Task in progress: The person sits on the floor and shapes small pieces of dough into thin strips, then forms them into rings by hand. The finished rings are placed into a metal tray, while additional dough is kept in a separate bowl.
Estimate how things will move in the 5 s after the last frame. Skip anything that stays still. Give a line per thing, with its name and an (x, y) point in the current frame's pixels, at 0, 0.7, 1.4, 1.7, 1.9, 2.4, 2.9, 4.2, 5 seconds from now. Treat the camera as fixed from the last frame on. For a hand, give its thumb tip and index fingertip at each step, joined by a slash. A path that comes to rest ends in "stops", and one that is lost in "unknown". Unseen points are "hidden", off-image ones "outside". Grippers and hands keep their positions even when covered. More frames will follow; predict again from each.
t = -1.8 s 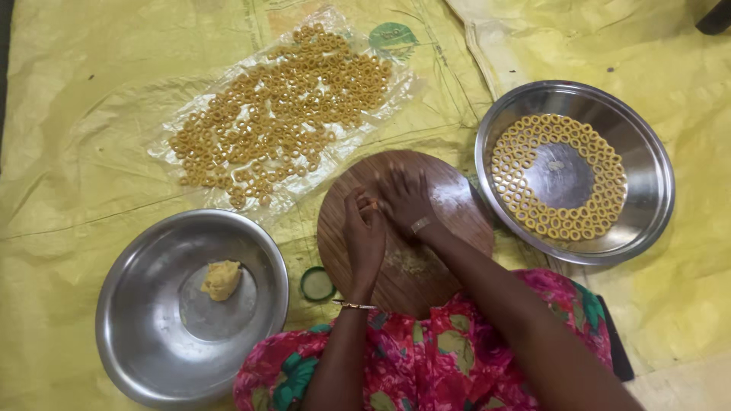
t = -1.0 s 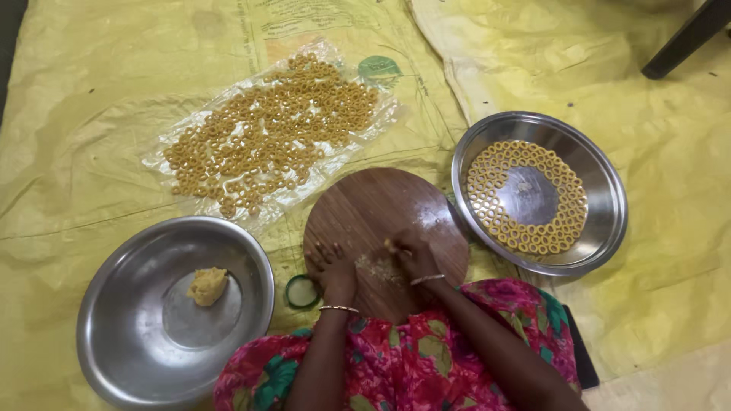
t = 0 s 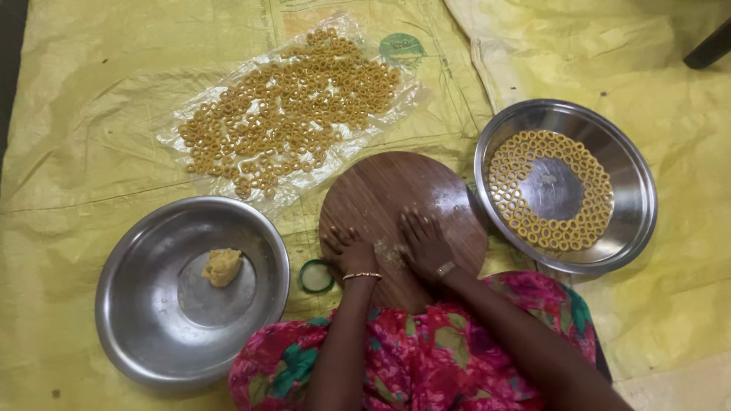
small yellow dough strip: hidden hidden hidden (394, 226) (406, 234) (401, 207) (405, 229) stops
left hand: (365, 251)/(349, 226) (367, 248)/(347, 230) (365, 258)/(348, 230) (361, 251)/(348, 229) (358, 250)/(349, 224) (370, 264)/(356, 243) (375, 258)/(360, 240) (377, 250)/(368, 240) (368, 248)/(360, 238)
right hand: (399, 248)/(402, 215) (374, 203)/(388, 172) (375, 200)/(383, 169) (385, 237)/(396, 200) (416, 259)/(415, 234) (393, 209)/(408, 177) (409, 254)/(417, 218) (385, 260)/(386, 224) (379, 270)/(377, 237)

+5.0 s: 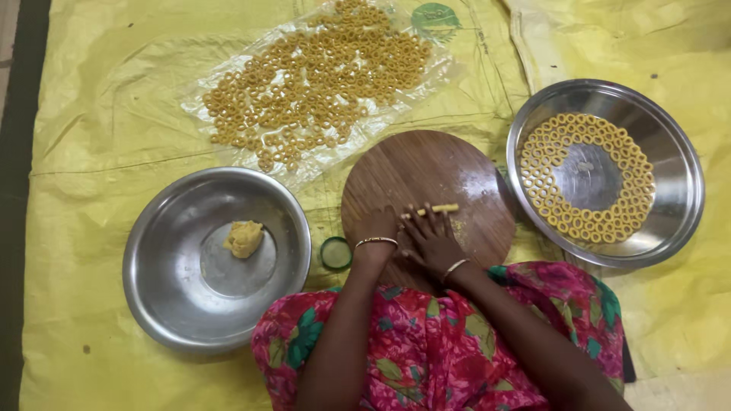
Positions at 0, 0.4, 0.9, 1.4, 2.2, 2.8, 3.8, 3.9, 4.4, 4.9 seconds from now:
left hand: (395, 226)/(388, 216) (399, 227)/(388, 216) (395, 224)/(386, 216) (392, 222)/(380, 215) (377, 223)/(375, 212) (380, 220)/(376, 214) (388, 223)/(378, 216) (385, 226)/(378, 217) (391, 222)/(379, 214) (390, 223)/(376, 214)
right hand: (406, 249)/(405, 215) (402, 235)/(401, 204) (402, 254)/(401, 222) (398, 247)/(397, 219) (394, 240)/(393, 212) (396, 236)/(396, 206) (406, 248)/(410, 216) (405, 246)/(408, 214) (409, 251)/(412, 220) (405, 223)/(411, 193)

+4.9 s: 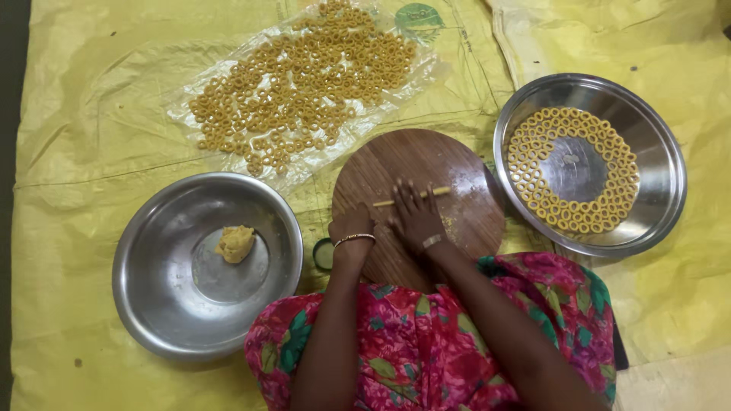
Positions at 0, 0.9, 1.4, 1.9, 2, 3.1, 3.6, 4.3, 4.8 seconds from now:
small yellow dough strip: (412, 198) (416, 211) (417, 215) (418, 208) (420, 212) (416, 206) (416, 196) (418, 203) (416, 197)
left hand: (376, 221)/(361, 213) (379, 274)/(381, 261) (409, 383)/(429, 348) (364, 356)/(380, 327) (360, 345)/(374, 317) (325, 189)/(328, 184) stops
right hand: (391, 220)/(395, 190) (393, 246)/(389, 217) (391, 254)/(391, 221) (389, 244)/(391, 210) (393, 251)/(394, 217) (398, 235)/(401, 204) (396, 213)/(404, 184) (404, 230)/(409, 199) (404, 214)/(410, 183)

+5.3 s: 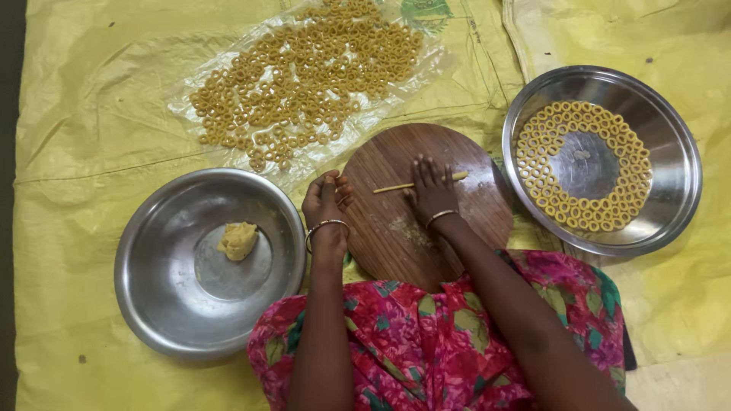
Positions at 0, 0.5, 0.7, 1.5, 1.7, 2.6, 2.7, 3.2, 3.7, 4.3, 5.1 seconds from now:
small yellow dough strip: (420, 184) (425, 204) (421, 188) (422, 188) (426, 204) (424, 185) (425, 184) (426, 185) (429, 198) stops
right hand: (407, 190)/(416, 160) (425, 229)/(420, 203) (412, 204)/(413, 175) (415, 201)/(422, 171) (425, 233)/(429, 202) (417, 189)/(428, 159) (418, 193)/(428, 164) (424, 192)/(433, 163) (436, 221)/(439, 191) (467, 202)/(461, 196) (438, 227)/(447, 192)

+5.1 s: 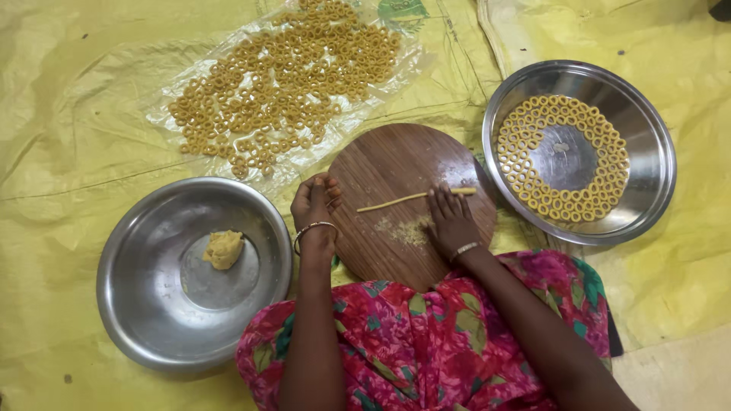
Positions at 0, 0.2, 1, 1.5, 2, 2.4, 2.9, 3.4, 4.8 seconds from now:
small yellow dough strip: (416, 196) (413, 181) (414, 184) (414, 191) (415, 195) (413, 175) (411, 186) (418, 177) (410, 159)
left hand: (318, 181)/(325, 177) (317, 183)/(323, 180) (317, 184)/(322, 181) (318, 182)/(323, 180) (318, 183)/(325, 181) (319, 185)/(324, 183) (361, 204)/(359, 190) (362, 202)/(361, 195) (394, 199)/(396, 198)
right hand: (425, 225)/(433, 190) (418, 186)/(428, 157) (419, 199)/(430, 168) (427, 209)/(431, 179) (430, 223)/(439, 191) (420, 190)/(435, 158) (455, 192)/(453, 184) (447, 164)/(443, 149) (417, 225)/(412, 215)

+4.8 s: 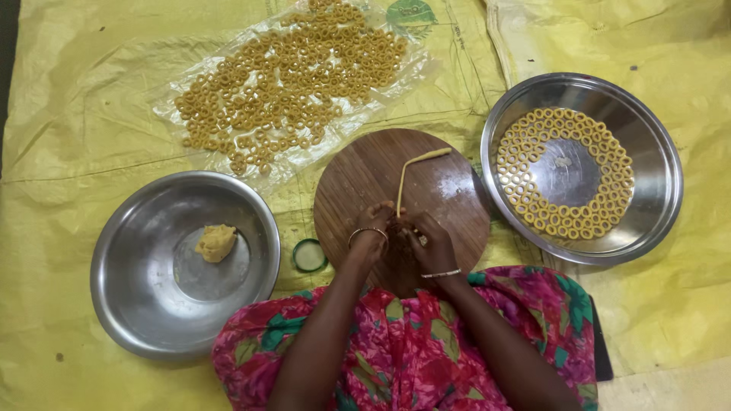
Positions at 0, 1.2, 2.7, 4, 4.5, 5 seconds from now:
small yellow dough strip: (407, 164) (416, 169) (419, 169) (424, 167) (418, 170) (418, 170)
left hand: (390, 203)/(393, 203) (404, 201)/(403, 199) (407, 206)/(404, 203) (395, 198)/(389, 193) (402, 200)/(402, 198) (408, 205)/(407, 205)
right hand: (407, 231)/(403, 221) (422, 209)/(422, 202) (421, 211)/(417, 205) (414, 216)/(416, 207) (414, 207)/(413, 200) (419, 205)/(416, 202)

